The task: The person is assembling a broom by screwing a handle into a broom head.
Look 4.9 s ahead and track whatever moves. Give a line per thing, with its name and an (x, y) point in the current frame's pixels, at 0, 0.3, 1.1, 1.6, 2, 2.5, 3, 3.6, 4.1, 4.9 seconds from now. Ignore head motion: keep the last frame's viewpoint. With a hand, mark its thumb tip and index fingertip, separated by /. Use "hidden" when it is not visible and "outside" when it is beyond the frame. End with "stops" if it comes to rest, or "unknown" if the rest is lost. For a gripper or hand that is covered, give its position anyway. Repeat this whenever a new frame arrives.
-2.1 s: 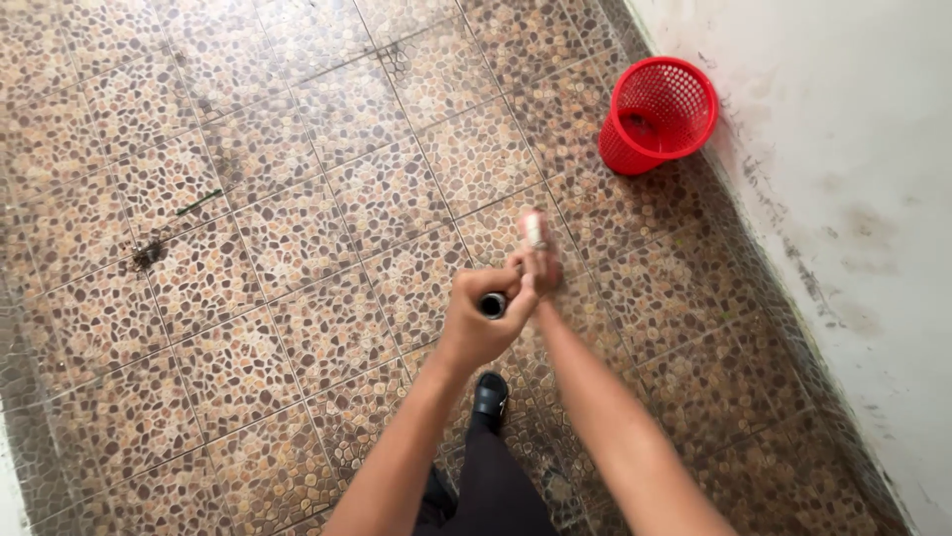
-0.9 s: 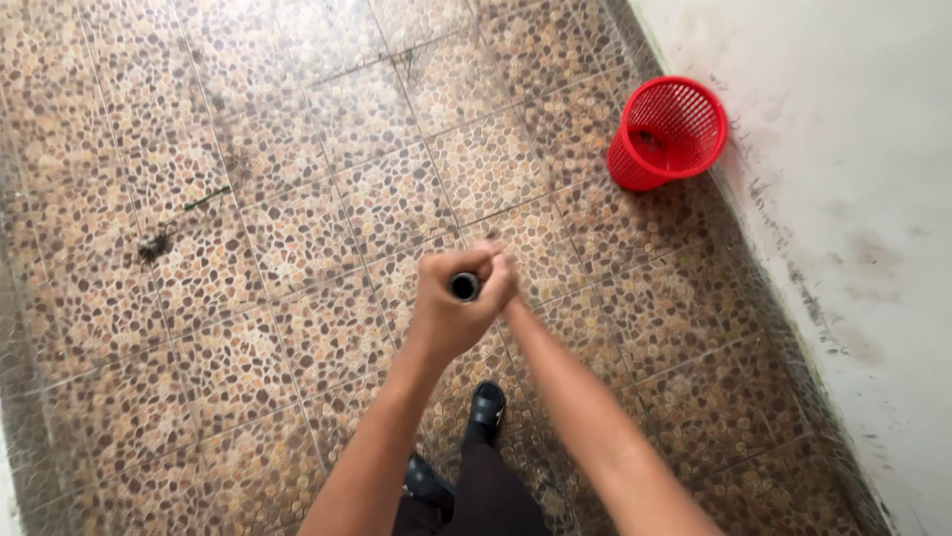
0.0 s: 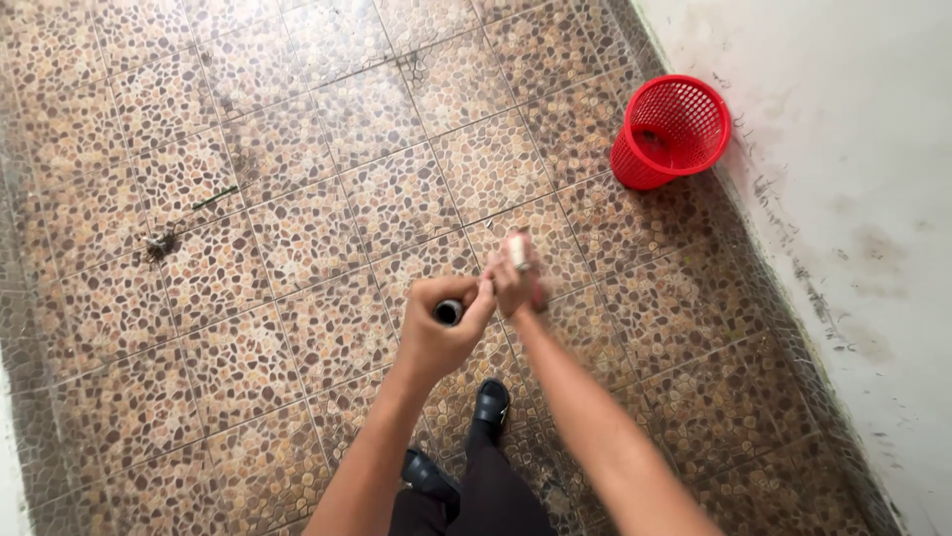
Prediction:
broom with brown handle and pink bristles: (494, 278) (433, 313) (413, 361) (267, 393) (344, 393) (272, 413) (335, 389) (527, 334) (515, 302) (443, 274)
left hand: (489, 295)/(477, 326) (478, 324)/(473, 349) (375, 389)/(359, 421) (216, 425)/(216, 440) (248, 417)/(249, 445) (225, 455)/(218, 486) (264, 438)/(255, 468) (498, 367)/(486, 388) (505, 319)/(499, 351) (441, 289)/(434, 320)
right hand: (500, 253)/(489, 271) (436, 275)/(418, 279) (426, 354)/(424, 337) (303, 372)/(305, 358) (378, 376)/(378, 366) (301, 395)/(299, 382) (363, 373)/(359, 356) (528, 329)/(531, 305) (508, 304)/(508, 283) (451, 276)/(448, 266)

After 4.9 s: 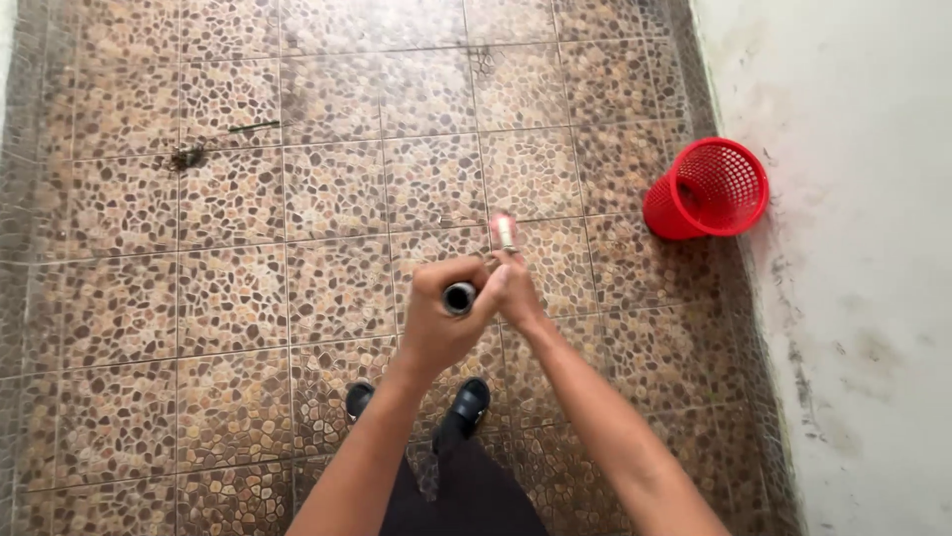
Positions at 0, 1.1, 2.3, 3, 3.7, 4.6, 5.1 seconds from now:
broom with brown handle and pink bristles: (489, 266) (523, 259) (620, 241) (607, 248) (603, 241) (454, 228) (462, 261)
left hand: (502, 276)/(486, 304) (546, 252)/(530, 277) (676, 237)/(664, 262) (635, 227)/(631, 255) (622, 214)/(614, 227) (439, 206)/(438, 221) (440, 246)/(421, 272)
right hand: (487, 272)/(486, 261) (523, 266)/(521, 261) (592, 250)/(589, 237) (580, 258)/(579, 247) (576, 253)/(575, 249) (454, 242)/(455, 239) (462, 270)/(466, 264)

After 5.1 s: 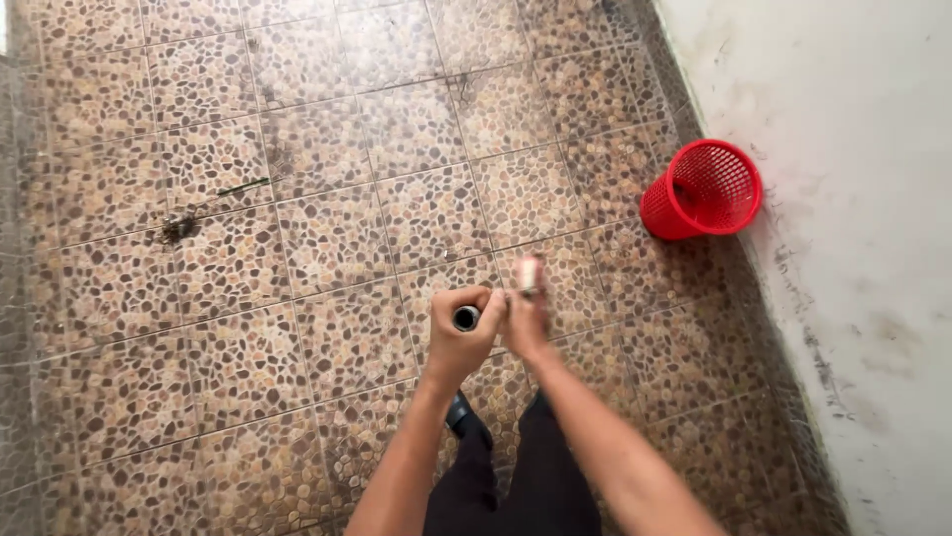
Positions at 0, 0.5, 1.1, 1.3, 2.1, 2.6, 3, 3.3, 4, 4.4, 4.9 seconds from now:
broom with brown handle and pink bristles: (506, 298) (485, 317) (573, 382) (562, 413) (545, 442) (498, 432) (372, 422) (324, 491) (357, 484) (384, 533) outside
left hand: (500, 296)/(485, 324) (514, 321)/(498, 349) (591, 412)/(586, 439) (593, 459)/(583, 487) (501, 494)/(512, 509) (453, 431)/(452, 462) (381, 452)/(361, 483) outside outside outside outside
right hand: (497, 301)/(499, 295) (471, 316)/(473, 307) (557, 366)/(556, 354) (537, 394)/(535, 386) (541, 417)/(538, 415) (507, 415)/(511, 406) (397, 404)/(403, 395) (346, 444)/(353, 435) (399, 448)/(392, 431) (387, 479)/(391, 491) (519, 524)/(522, 508)

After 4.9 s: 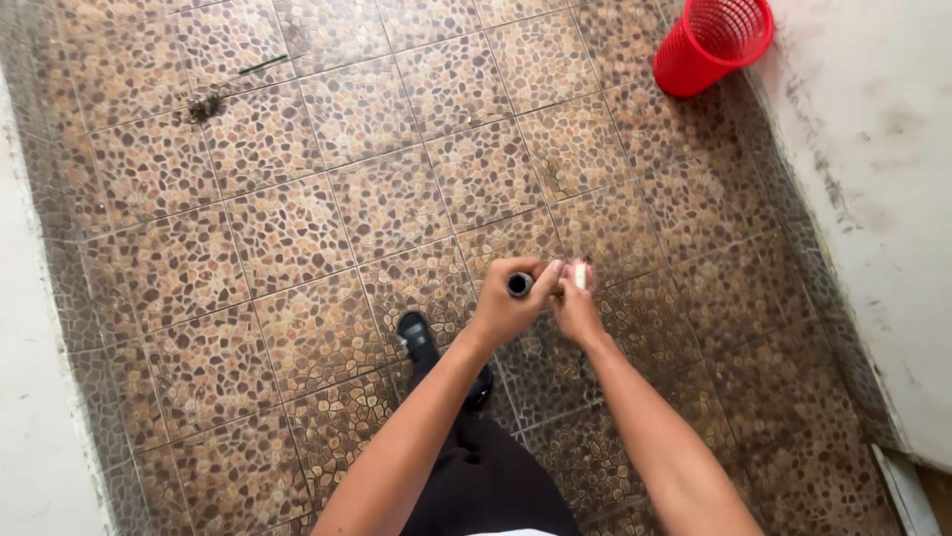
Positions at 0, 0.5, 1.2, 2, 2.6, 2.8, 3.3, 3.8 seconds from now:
broom with brown handle and pink bristles: (556, 283) (488, 285) (493, 310) (411, 298) (298, 288) (258, 277) (327, 294) (258, 281)
left hand: (558, 268)/(549, 290) (553, 284)/(537, 297) (484, 299)/(471, 329) (378, 281)/(368, 308) (278, 298)/(251, 323) (238, 287)/(216, 310) (246, 265)/(239, 298) (224, 275)/(197, 303)
right hand: (554, 291)/(555, 281) (465, 275)/(463, 273) (490, 316)/(490, 305) (424, 300)/(423, 294) (312, 295)/(322, 287) (278, 275)/(285, 275) (360, 302)/(368, 287) (288, 282)/(300, 279)

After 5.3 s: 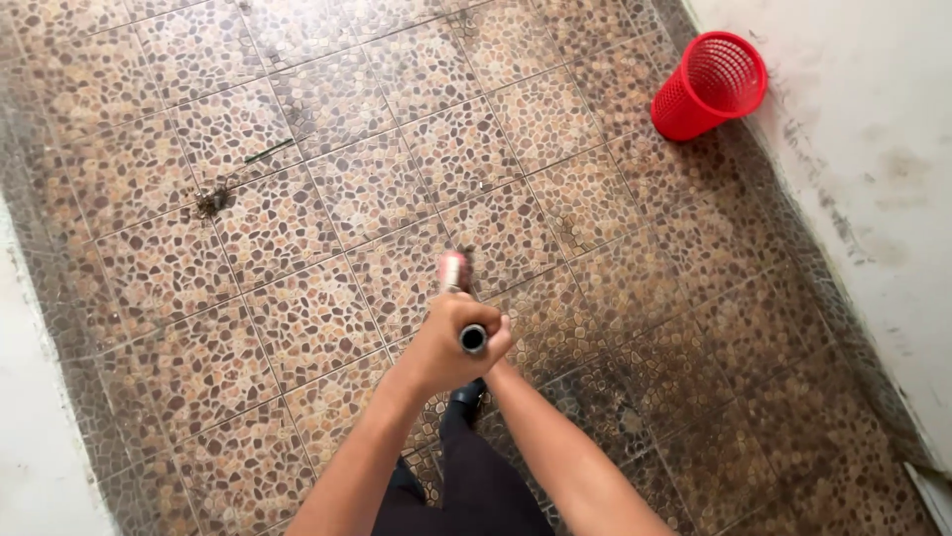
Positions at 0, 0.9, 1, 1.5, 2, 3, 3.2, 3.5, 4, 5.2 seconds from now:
broom with brown handle and pink bristles: (461, 302) (508, 254) (499, 256) (411, 240) (500, 200) (456, 161) (514, 170) (590, 179) (580, 157) (580, 160)
left hand: (509, 329)/(495, 350) (509, 257)/(497, 280) (498, 259)/(495, 278) (434, 224)/(419, 253) (488, 185)/(482, 204) (438, 136)/(423, 154) (496, 146)/(481, 166) (592, 163)/(582, 177) (627, 139)/(622, 151) (643, 137)/(643, 146)
right hand: (466, 307)/(450, 307) (510, 260)/(512, 238) (500, 258)/(497, 257) (408, 257)/(414, 258) (501, 217)/(506, 198) (464, 190)/(465, 176) (513, 196)/(516, 182) (586, 208)/(588, 195) (565, 178)/(556, 192) (561, 181)/(551, 184)

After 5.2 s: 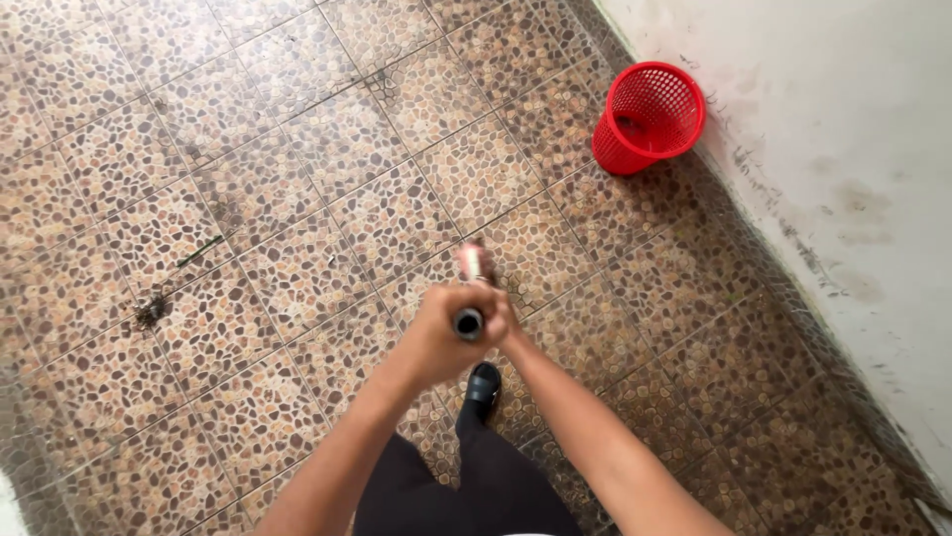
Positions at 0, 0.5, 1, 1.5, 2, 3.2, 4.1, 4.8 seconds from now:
broom with brown handle and pink bristles: (473, 292) (508, 278) (464, 301) (506, 292) (510, 298) (498, 338) (408, 396) (259, 431)
left hand: (503, 317)/(503, 327) (496, 290)/(486, 310) (494, 323)/(488, 341) (520, 310)/(508, 330) (525, 318)/(522, 341) (489, 362)/(471, 388) (341, 457)/(330, 477) (212, 472)/(199, 497)
right hand: (476, 285)/(467, 287) (509, 285)/(511, 272) (463, 290)/(455, 298) (506, 295)/(500, 279) (505, 290)/(503, 296) (501, 338)/(499, 320) (438, 381)/(442, 362) (289, 410)/(301, 383)

